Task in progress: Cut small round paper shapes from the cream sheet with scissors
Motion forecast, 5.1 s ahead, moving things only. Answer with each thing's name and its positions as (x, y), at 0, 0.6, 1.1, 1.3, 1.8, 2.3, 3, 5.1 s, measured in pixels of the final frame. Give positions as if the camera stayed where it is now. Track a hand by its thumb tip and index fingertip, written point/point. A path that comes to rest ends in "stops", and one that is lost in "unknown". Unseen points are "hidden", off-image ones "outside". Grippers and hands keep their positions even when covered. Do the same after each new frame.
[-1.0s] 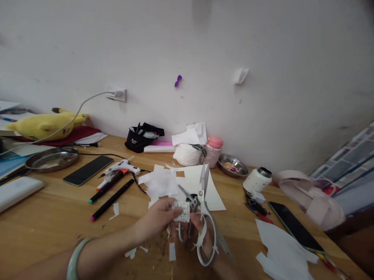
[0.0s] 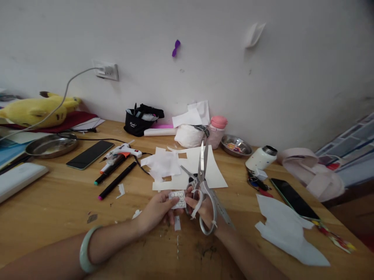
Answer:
large white-handled scissors: (202, 183) (202, 183) (201, 183) (200, 183) (203, 183) (203, 182) (202, 182) (187, 201)
small paper piece with drawn circles: (178, 200) (178, 202) (179, 204) (178, 203) (180, 197) (181, 201) (179, 198) (162, 171)
left hand: (183, 197)/(181, 203) (184, 200)/(181, 203) (184, 200)/(179, 205) (182, 198)/(177, 203) (183, 196)/(178, 203) (184, 199)/(178, 206) (182, 196)/(177, 203) (161, 168)/(175, 168)
right hand: (185, 198)/(186, 194) (185, 198)/(187, 195) (182, 202)/(186, 197) (181, 203)/(184, 199) (184, 198)/(188, 194) (184, 198)/(188, 195) (185, 198)/(189, 194) (184, 212)/(178, 207)

